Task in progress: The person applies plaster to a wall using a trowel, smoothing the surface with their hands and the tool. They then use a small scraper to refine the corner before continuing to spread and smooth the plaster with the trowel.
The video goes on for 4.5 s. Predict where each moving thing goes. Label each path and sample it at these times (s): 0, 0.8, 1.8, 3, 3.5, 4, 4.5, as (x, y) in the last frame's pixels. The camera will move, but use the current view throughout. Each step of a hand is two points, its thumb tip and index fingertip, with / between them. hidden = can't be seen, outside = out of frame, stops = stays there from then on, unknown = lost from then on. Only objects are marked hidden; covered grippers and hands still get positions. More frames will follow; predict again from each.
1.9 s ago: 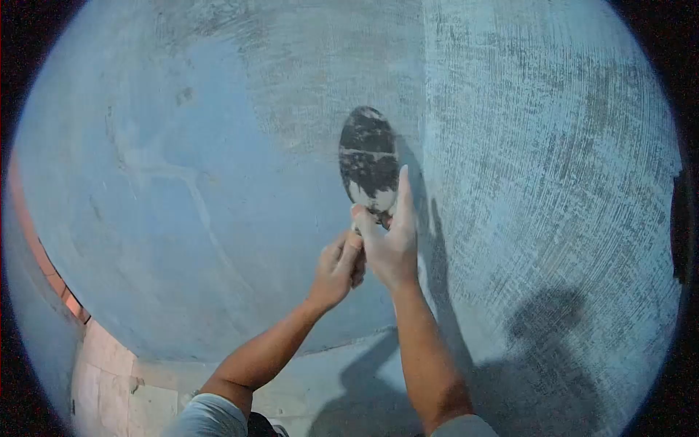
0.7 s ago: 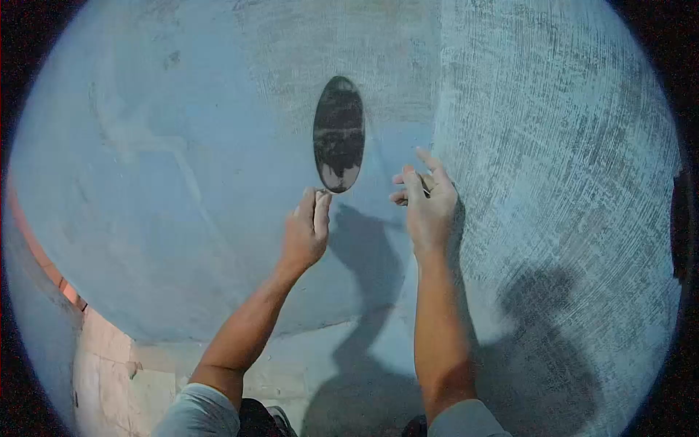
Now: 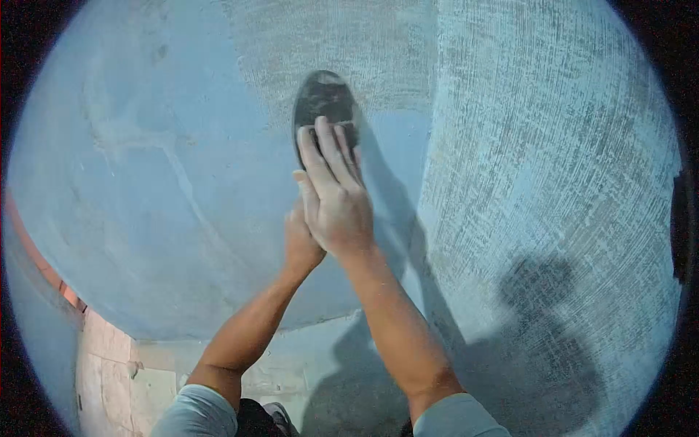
oval-bladed metal trowel with wooden handle: (325, 127) (325, 116) (375, 120) (384, 122) (404, 131) (405, 148) (412, 154)
left hand: (334, 207)/(320, 195) (313, 203)/(305, 183) (355, 195)/(349, 191) (359, 196)/(353, 194) (364, 195)/(360, 181) (367, 208)/(364, 199) (376, 218)/(374, 200)
right hand: (300, 176)/(306, 133) (300, 160)/(324, 117) (356, 147)/(380, 110) (367, 149)/(390, 110) (377, 144)/(406, 113) (381, 166)/(410, 133) (394, 169)/(418, 137)

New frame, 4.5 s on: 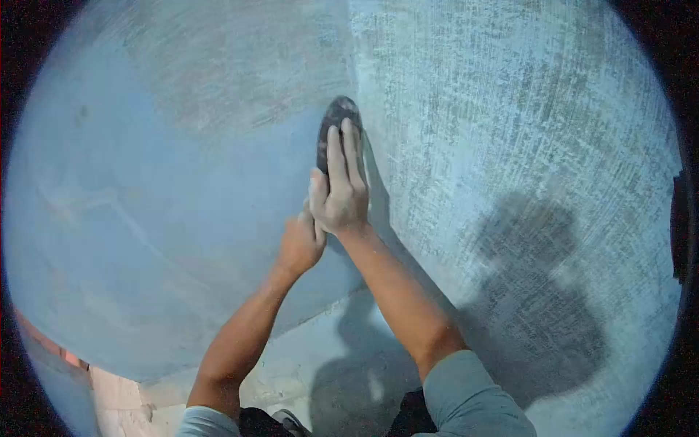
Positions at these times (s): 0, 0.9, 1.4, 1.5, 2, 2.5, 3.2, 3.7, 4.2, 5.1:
oval-bladed metal trowel with wooden handle: (340, 146) (330, 205) (345, 193) (333, 188) (263, 181) (304, 170) (351, 150) (268, 167) (349, 148) (288, 159)
left hand: (318, 217)/(315, 199) (308, 265)/(308, 265) (302, 246)/(309, 262) (297, 249)/(302, 266) (259, 249)/(258, 256) (177, 223)/(187, 220) (216, 214)/(187, 181) (222, 213)/(191, 178) (234, 226)/(207, 189) (218, 206)/(187, 172)
right hand: (319, 168)/(338, 130) (309, 243)/(346, 202) (327, 231)/(347, 212) (325, 242)/(345, 209) (256, 230)/(294, 189) (278, 211)/(316, 181) (318, 192)/(337, 173) (271, 209)/(304, 163) (328, 176)/(379, 157) (294, 180)/(333, 140)

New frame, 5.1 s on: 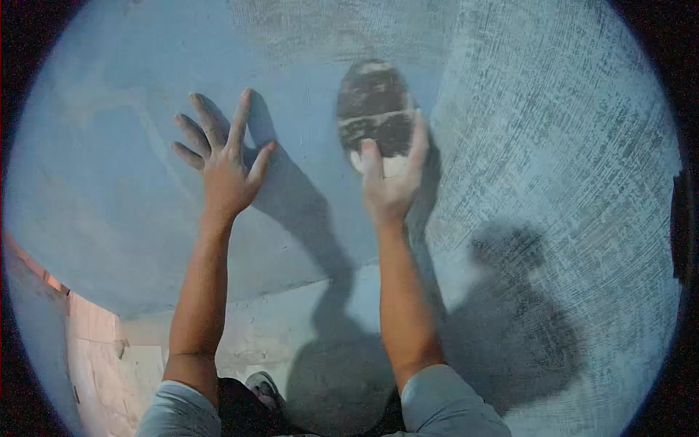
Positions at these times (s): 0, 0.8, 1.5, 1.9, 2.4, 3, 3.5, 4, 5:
oval-bladed metal trowel with wooden handle: (376, 118) (355, 118) (270, 115) (307, 90) (277, 89) (224, 102) (300, 130) (309, 99) (318, 89)
left hand: (273, 146)/(251, 99) (265, 134)/(234, 94) (266, 134)/(241, 93) (262, 129)/(236, 87) (255, 148)/(222, 96) (234, 152)/(236, 86) (301, 146)/(295, 84) (351, 81)/(313, 97) (372, 74)/(352, 74)
right hand: (375, 141)/(431, 114) (345, 144)/(396, 113) (282, 147)/(311, 93) (310, 113)/(320, 57) (300, 100)/(292, 38) (252, 109)/(235, 53) (328, 144)/(333, 74) (372, 152)/(353, 102) (428, 141)/(419, 119)

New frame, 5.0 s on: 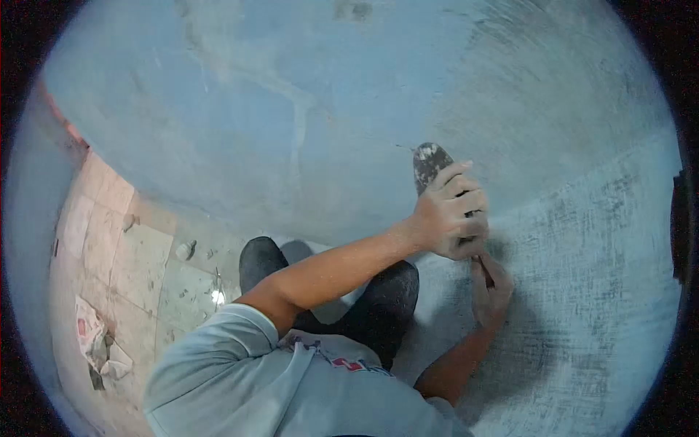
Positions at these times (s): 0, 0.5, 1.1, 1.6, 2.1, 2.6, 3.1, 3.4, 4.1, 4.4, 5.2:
oval-bladed metal trowel with wooden handle: (443, 197) (436, 192) (409, 180) (417, 184) (427, 193) (416, 181) (395, 166) (430, 180) (438, 189) (431, 181) (417, 177)
left hand: (474, 239)/(467, 232) (474, 229)/(463, 224) (455, 209)/(464, 194) (452, 205)/(466, 190) (461, 218)/(469, 208) (458, 228)/(461, 184) (439, 206)/(451, 183) (458, 228)/(473, 212) (465, 231)/(485, 213) (453, 219)/(474, 197) (451, 214)/(464, 188)
right hand: (472, 268)/(477, 250) (473, 255)/(478, 239) (453, 239)/(456, 224) (455, 244)/(461, 229) (461, 252)/(466, 239) (450, 247)/(455, 232) (446, 230)/(450, 214) (462, 248)/(467, 233) (467, 247)/(471, 233) (467, 240)/(470, 226) (461, 236)/(463, 223)

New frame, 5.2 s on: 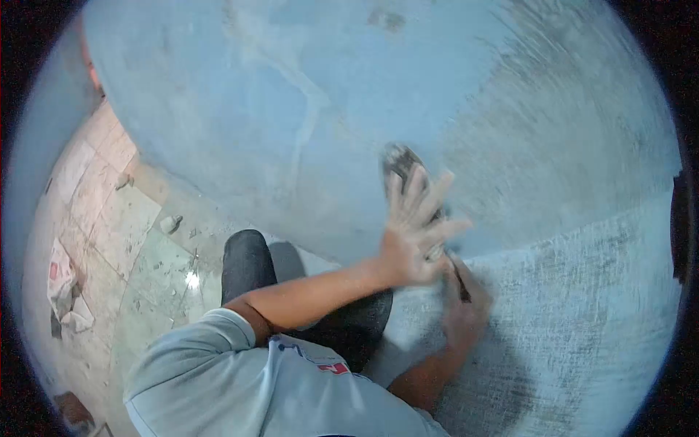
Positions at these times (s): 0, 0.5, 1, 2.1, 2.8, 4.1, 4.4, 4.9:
oval-bladed metal trowel with wooden handle: (413, 199) (399, 184) (387, 180) (355, 151) (365, 146) (403, 185) (414, 186) (419, 205)
left hand: (439, 242)/(458, 218) (428, 232)/(450, 204) (414, 232)/(439, 203) (386, 195)/(406, 167) (392, 204)/(412, 183) (419, 237)/(447, 226) (421, 241)/(443, 237) (433, 255)/(445, 249)
right hand: (445, 267)/(449, 254) (435, 257)/(439, 245) (424, 257)/(426, 239) (406, 230)/(412, 213) (387, 231)/(391, 213) (424, 258)/(426, 249) (420, 259)/(420, 251) (429, 268)/(428, 261)

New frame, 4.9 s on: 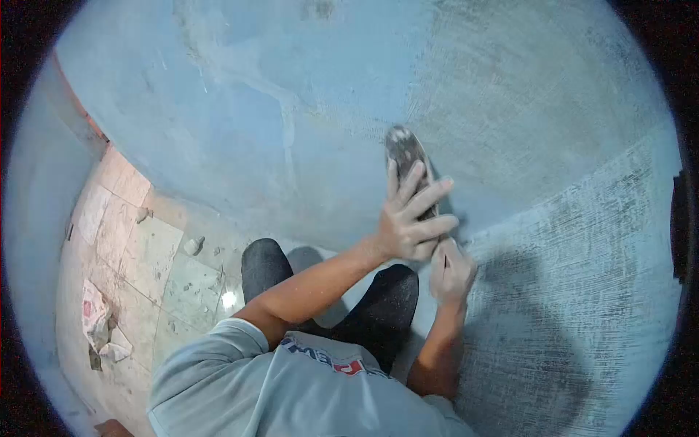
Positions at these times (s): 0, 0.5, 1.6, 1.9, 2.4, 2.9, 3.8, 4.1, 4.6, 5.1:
oval-bladed metal trowel with wooden handle: (413, 180) (423, 180) (365, 154) (402, 175) (421, 186) (419, 192) (345, 159) (408, 191) (390, 180) (407, 187)
left hand: (435, 228)/(447, 221) (439, 223)/(451, 217) (403, 199)/(421, 181) (430, 227)/(444, 211) (440, 234)/(465, 221) (435, 236)/(462, 222) (373, 199)/(388, 173) (425, 233)/(448, 217) (407, 217)/(434, 199) (425, 230)/(449, 214)
right hand: (436, 244)/(434, 237) (440, 240)/(437, 238) (403, 213)/(404, 215) (420, 233)/(418, 242) (429, 243)/(427, 246) (424, 245)/(422, 241) (382, 219)/(386, 222) (417, 243)/(417, 245) (409, 237)/(406, 239) (419, 245)/(414, 245)

